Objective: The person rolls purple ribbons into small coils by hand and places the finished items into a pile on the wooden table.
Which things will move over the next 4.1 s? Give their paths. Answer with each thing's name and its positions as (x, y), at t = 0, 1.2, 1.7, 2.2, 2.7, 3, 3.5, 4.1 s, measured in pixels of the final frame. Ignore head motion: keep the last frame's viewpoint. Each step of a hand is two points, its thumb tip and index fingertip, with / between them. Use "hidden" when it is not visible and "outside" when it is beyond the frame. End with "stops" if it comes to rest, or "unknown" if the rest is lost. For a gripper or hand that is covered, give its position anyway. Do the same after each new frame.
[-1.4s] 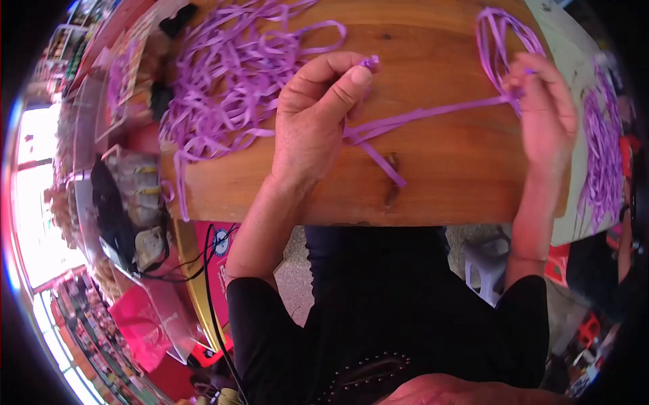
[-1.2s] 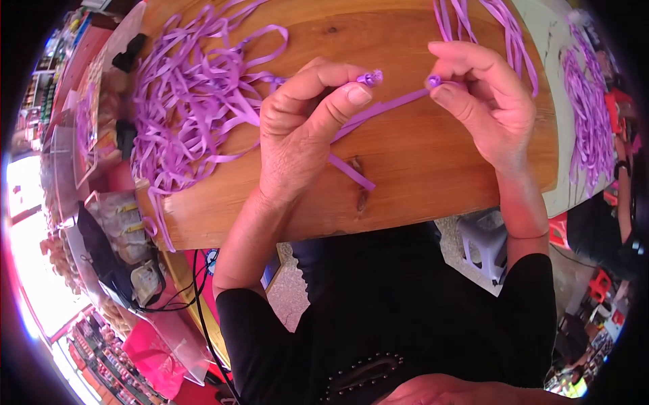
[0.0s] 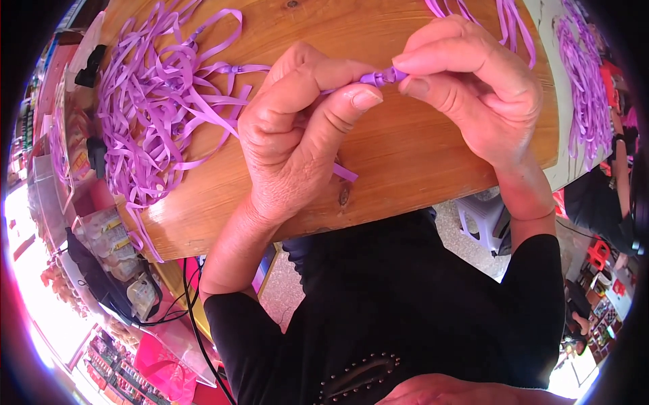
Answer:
purple ribbon lanyard with plastic clasp: (383, 77) (389, 101) (390, 125) (399, 143) (399, 137) (379, 105) (371, 104) (371, 102)
left hand: (374, 96)/(373, 75) (377, 115)/(372, 96) (383, 140)/(374, 109) (372, 152)/(381, 128) (378, 154)/(386, 134) (373, 121)/(361, 99) (356, 117)/(355, 94) (354, 115)/(356, 94)
right hand: (413, 82)/(406, 59) (407, 111)/(402, 79) (427, 117)/(423, 104) (400, 166)/(399, 127) (405, 164)/(404, 126) (399, 130)/(399, 103) (382, 108)/(379, 90) (413, 93)/(394, 80)

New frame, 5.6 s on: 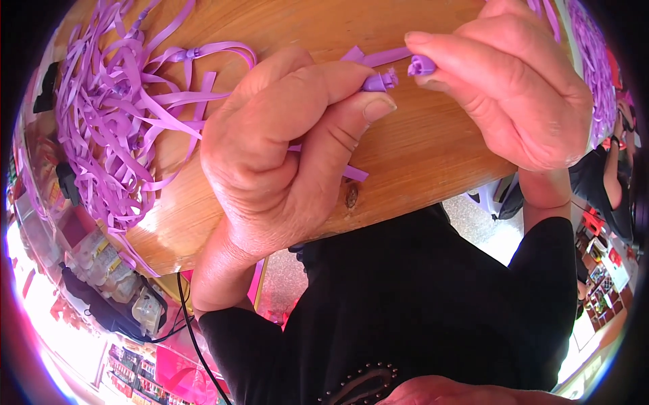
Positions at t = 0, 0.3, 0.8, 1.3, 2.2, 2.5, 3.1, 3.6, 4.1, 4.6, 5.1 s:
purple ribbon lanyard with plastic clasp: (381, 81) (395, 87) (392, 90) (406, 106) (430, 157) (420, 120) (424, 124) (434, 155) (438, 158) (425, 118) (397, 84)
left hand: (367, 105)/(369, 78) (369, 104)/(372, 82) (370, 102)/(378, 75) (384, 123)/(390, 99) (430, 189)/(414, 148) (420, 142)/(408, 101) (405, 133)/(404, 118) (410, 158)/(402, 142) (395, 160)/(405, 147) (406, 128)/(416, 107) (380, 93)/(381, 92)
right hand: (468, 72)/(450, 55) (445, 70)/(426, 46) (440, 71)/(428, 57) (424, 125)/(421, 77) (435, 187)/(438, 136) (428, 137)/(441, 111) (424, 136)/(428, 107) (436, 196)/(435, 135) (437, 195)/(439, 144) (433, 147)/(440, 151) (439, 126)/(422, 92)

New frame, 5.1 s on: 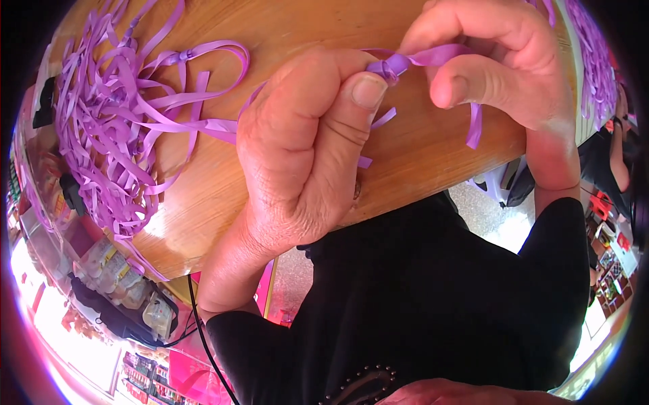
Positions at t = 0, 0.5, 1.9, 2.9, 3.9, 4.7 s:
purple ribbon lanyard with plastic clasp: (390, 67) (388, 68) (396, 75) (395, 71) (414, 108) (412, 109)
left hand: (374, 77)/(375, 77) (366, 85)/(379, 63) (380, 92)/(387, 65) (381, 94)/(391, 65) (386, 108)/(386, 92) (381, 116)/(387, 96)
right hand: (436, 105)/(417, 74) (417, 85)/(404, 55) (440, 61)/(435, 61) (405, 78)/(399, 49) (416, 138)/(429, 100) (418, 104)/(426, 113)

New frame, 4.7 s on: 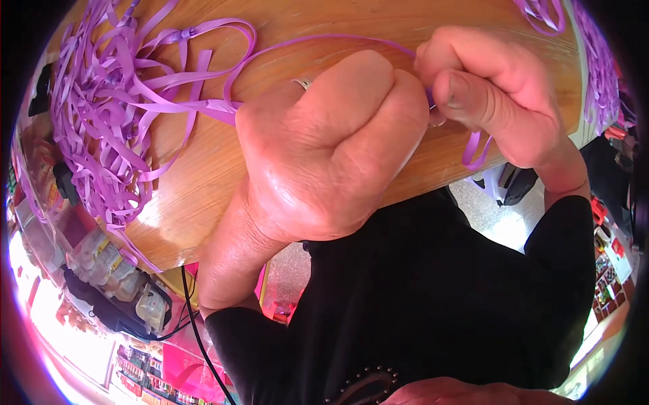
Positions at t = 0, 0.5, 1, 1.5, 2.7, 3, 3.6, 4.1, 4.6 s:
purple ribbon lanyard with plastic clasp: (430, 98) (414, 56) (401, 44) (408, 44) (406, 47) (408, 56) (414, 38) (430, 31) (411, 39)
left hand: (394, 104)/(405, 82) (406, 72)/(397, 62) (376, 70)/(382, 41) (387, 66)/(392, 48) (373, 46)/(374, 23) (374, 49)/(379, 27) (381, 44)/(373, 14) (366, 42)/(381, 31) (388, 69)/(395, 40)
right hand: (443, 91)/(443, 104) (434, 82)/(434, 81) (446, 51)/(429, 11) (436, 69)/(425, 12) (436, 62)/(415, 31) (429, 69)/(416, 44) (439, 63)/(419, 33) (457, 61)/(442, 19) (450, 47)/(441, 13)

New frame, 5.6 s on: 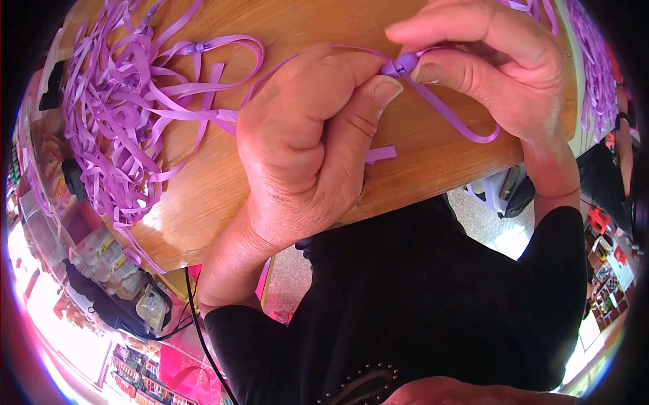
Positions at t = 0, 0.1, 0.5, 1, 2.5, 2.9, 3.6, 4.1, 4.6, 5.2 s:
purple ribbon lanyard with plastic clasp: (400, 66) (400, 65) (402, 72) (403, 81) (401, 72) (397, 78) (406, 98) (375, 47) (395, 73) (390, 73)
left hand: (367, 83)/(376, 58) (369, 83)/(378, 57) (379, 89)/(386, 62) (377, 93)/(386, 67) (384, 87)/(393, 57) (370, 93)/(380, 67) (371, 101)/(385, 79) (343, 61)/(347, 48) (379, 88)/(388, 63) (379, 82)/(379, 70)
right hand: (434, 69)/(405, 30) (437, 78)/(410, 45) (426, 80)/(417, 59) (431, 74)/(425, 64) (417, 79)/(411, 53) (408, 85)/(411, 60) (414, 113)/(407, 104) (427, 99)/(404, 30) (411, 85)/(398, 31) (426, 73)/(412, 34)

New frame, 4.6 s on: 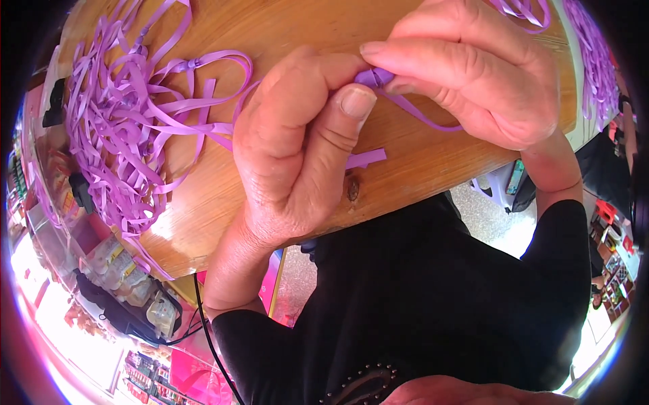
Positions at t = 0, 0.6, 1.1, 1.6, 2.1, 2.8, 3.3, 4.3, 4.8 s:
purple ribbon lanyard with plastic clasp: (374, 77) (372, 76) (392, 67) (474, 128) (472, 123) (343, 58) (331, 51) (505, 299) (489, 299)
left hand: (360, 93)/(369, 67) (363, 86)/(362, 75) (373, 87)/(375, 69) (420, 114)/(407, 105) (413, 140)/(411, 127) (347, 77)/(336, 55) (293, 64)/(345, 56) (481, 316)/(493, 289) (468, 285)/(477, 296)
right hand: (392, 88)/(370, 35) (409, 73)/(390, 36) (410, 75)/(396, 33) (452, 70)/(443, 50) (454, 68)/(446, 73) (434, 29)/(417, 71) (416, 39)/(400, 43) (523, 283)/(536, 306) (516, 335)/(506, 277)

